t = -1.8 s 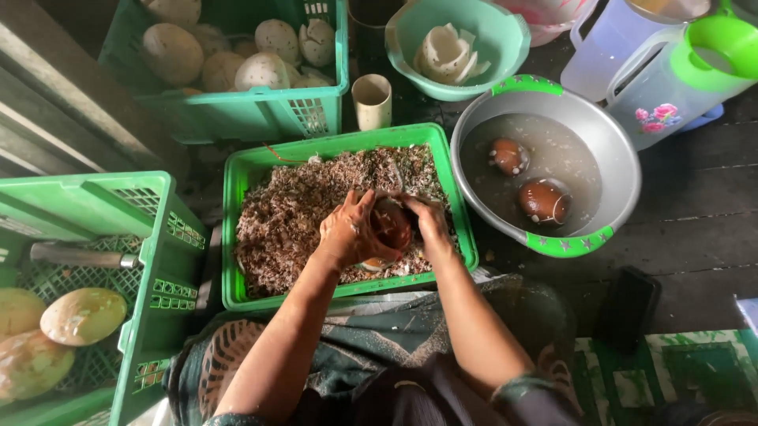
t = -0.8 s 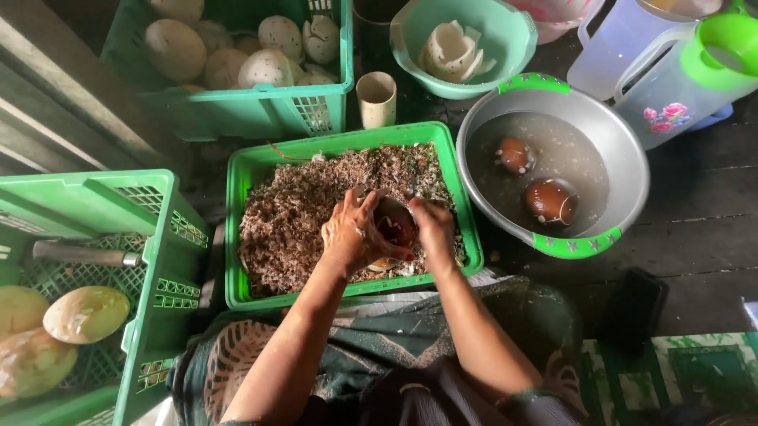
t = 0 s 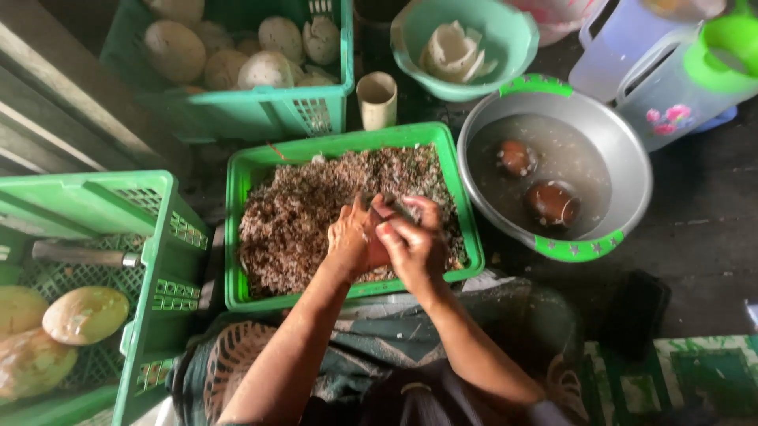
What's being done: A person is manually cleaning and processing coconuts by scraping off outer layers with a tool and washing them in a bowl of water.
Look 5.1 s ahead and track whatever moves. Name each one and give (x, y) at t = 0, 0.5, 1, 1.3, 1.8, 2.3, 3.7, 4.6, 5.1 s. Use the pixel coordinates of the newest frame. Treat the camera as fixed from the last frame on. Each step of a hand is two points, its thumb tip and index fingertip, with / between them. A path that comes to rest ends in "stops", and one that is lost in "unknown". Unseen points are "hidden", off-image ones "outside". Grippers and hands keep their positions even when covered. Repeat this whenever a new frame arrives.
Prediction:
small metal scraper: (398, 208) (409, 200) (394, 216) (362, 223) (401, 186) (409, 188) (358, 233) (388, 209) (409, 182)
left hand: (393, 234)/(391, 202) (410, 266)/(380, 189) (399, 263)/(381, 207) (401, 262)/(383, 206) (398, 274)/(390, 207) (410, 272)/(388, 203) (393, 253)/(375, 195) (392, 255)/(377, 197) (398, 271)/(383, 194)
right hand: (381, 227)/(376, 215) (411, 209)/(405, 207) (387, 238)/(385, 225) (373, 237)/(374, 223) (398, 197)/(393, 197) (407, 200)/(404, 190) (370, 246)/(368, 228) (385, 223)/(385, 210) (408, 192)/(411, 197)

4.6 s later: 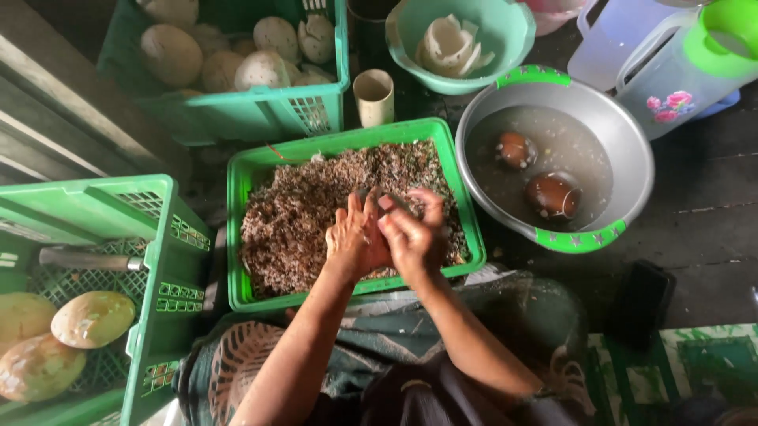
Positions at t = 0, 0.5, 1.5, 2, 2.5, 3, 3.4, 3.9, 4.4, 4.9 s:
brown partly scraped coconut: (384, 228) (392, 227) (398, 225) (390, 224) (389, 225) (400, 227) (391, 222) (388, 217) (392, 223) (395, 220)
small metal scraper: (386, 204) (407, 177) (405, 180) (366, 213) (382, 205) (407, 185) (385, 197) (401, 194) (401, 208) (409, 175)
left hand: (392, 250)/(375, 192) (398, 266)/(381, 189) (413, 261)/(387, 193) (408, 249)/(396, 195) (406, 242)/(386, 189) (413, 268)/(389, 198) (402, 218)/(388, 191) (416, 249)/(380, 190) (404, 251)/(391, 192) (412, 267)/(388, 193)
right hand: (384, 218)/(383, 205) (406, 186)/(409, 191) (406, 190)/(403, 188) (377, 226)/(380, 219) (394, 219)/(391, 203) (406, 190)/(402, 181) (387, 215)/(387, 205) (401, 206)/(400, 200) (397, 222)/(395, 223) (409, 192)/(406, 184)

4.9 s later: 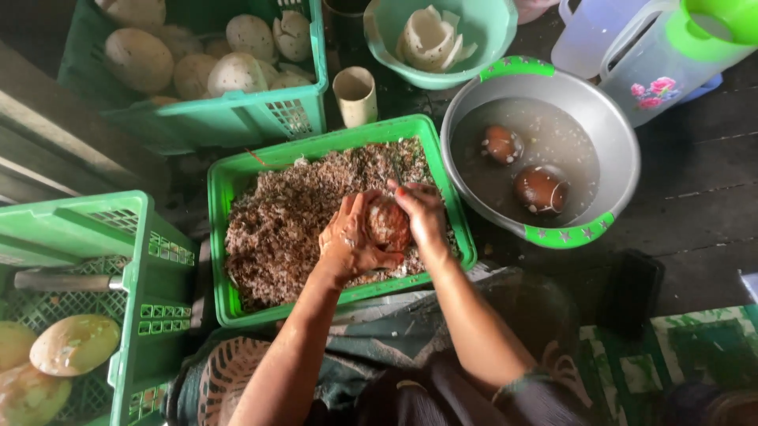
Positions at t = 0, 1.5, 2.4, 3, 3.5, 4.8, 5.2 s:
small metal scraper: (396, 175) (406, 173) (394, 186) (394, 181) (408, 186) (409, 176) (382, 192)
left hand: (404, 269)/(376, 194) (392, 224)/(351, 210) (393, 225)/(381, 188) (402, 265)/(381, 191) (397, 266)/(380, 200) (396, 254)/(357, 190) (399, 258)/(372, 197)
right hand: (397, 192)/(393, 184) (404, 192)/(395, 184) (392, 188)/(392, 190) (396, 184)/(396, 186) (409, 196)/(399, 192) (405, 190)/(397, 185) (379, 204)/(377, 202)

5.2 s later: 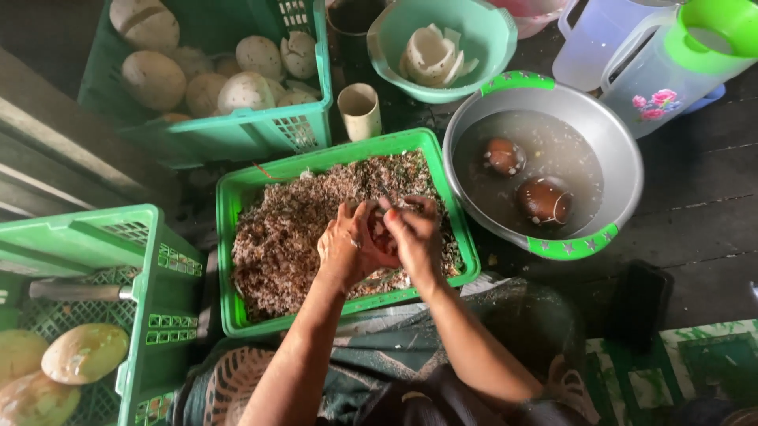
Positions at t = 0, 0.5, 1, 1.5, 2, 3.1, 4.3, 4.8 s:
small metal scraper: (385, 201) (389, 189) (376, 190) (396, 183) (405, 180) stops
left hand: (403, 265)/(376, 206) (409, 266)/(382, 203) (405, 254)/(377, 207) (401, 266)/(387, 206) (402, 263)/(381, 186) (401, 261)/(382, 204) (408, 265)/(386, 208) (409, 263)/(384, 198)
right hand: (382, 212)/(380, 210) (392, 198)/(390, 190) (379, 206)/(381, 193) (388, 196)/(385, 209) (406, 197)/(400, 188) (400, 192)/(390, 187) (410, 204)/(404, 198) (407, 200)/(400, 191)

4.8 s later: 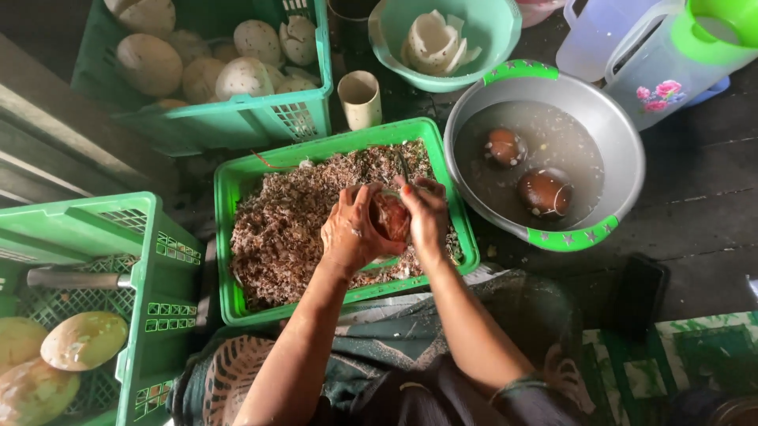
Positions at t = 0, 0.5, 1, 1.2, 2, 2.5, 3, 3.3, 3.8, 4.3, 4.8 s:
brown partly scraped coconut: (386, 219) (382, 220) (371, 221) (369, 215) (372, 228) (387, 224) (379, 223) (384, 228) (379, 218) stops
small metal scraper: (403, 172) (356, 204) (397, 194) (411, 174) (349, 197) (404, 173) (381, 187) (398, 179) (387, 191) (392, 178) (396, 167)
left hand: (406, 252)/(380, 187) (400, 230)/(374, 188) (390, 253)/(377, 199) (387, 240)/(352, 167) (388, 229)/(366, 203) (402, 247)/(380, 188) (402, 251)/(373, 192) (402, 253)/(375, 195) (395, 247)/(376, 186) (402, 251)/(373, 187) (396, 244)/(369, 184)
right hand: (403, 189)/(396, 180) (369, 220)/(369, 209) (394, 194)/(388, 200) (406, 190)/(405, 181) (359, 214)/(360, 203) (397, 190)/(390, 183) (384, 203)/(383, 204) (400, 196)/(395, 193) (388, 209)/(386, 209) (392, 188)/(388, 179) (390, 187)/(381, 183)

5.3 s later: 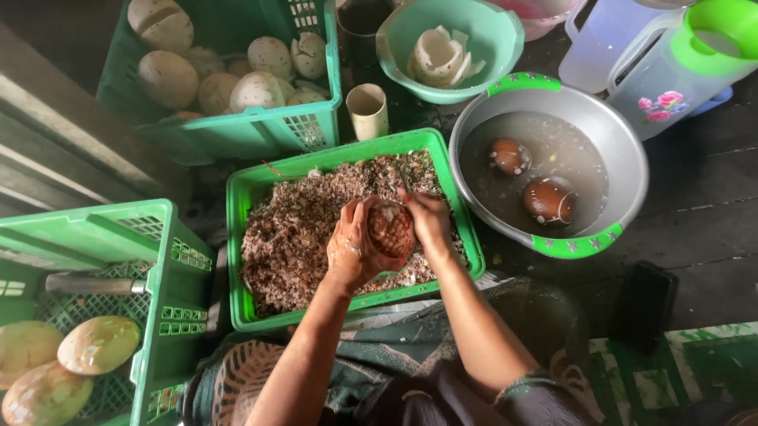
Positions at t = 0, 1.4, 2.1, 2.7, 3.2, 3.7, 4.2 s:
small metal scraper: (400, 186) (377, 205) (373, 220) (411, 195) (357, 229) (384, 213) (390, 203)
left hand: (402, 266)/(377, 198) (402, 256)/(381, 202) (398, 261)/(373, 207) (413, 281)/(387, 210) (403, 265)/(374, 203) (400, 258)/(375, 208) (408, 275)/(386, 205)
right hand: (407, 199)/(400, 200) (376, 223)/(374, 209) (377, 242)/(378, 246) (408, 206)/(404, 201) (372, 245)/(369, 234) (387, 231)/(385, 234) (394, 207)/(389, 204)

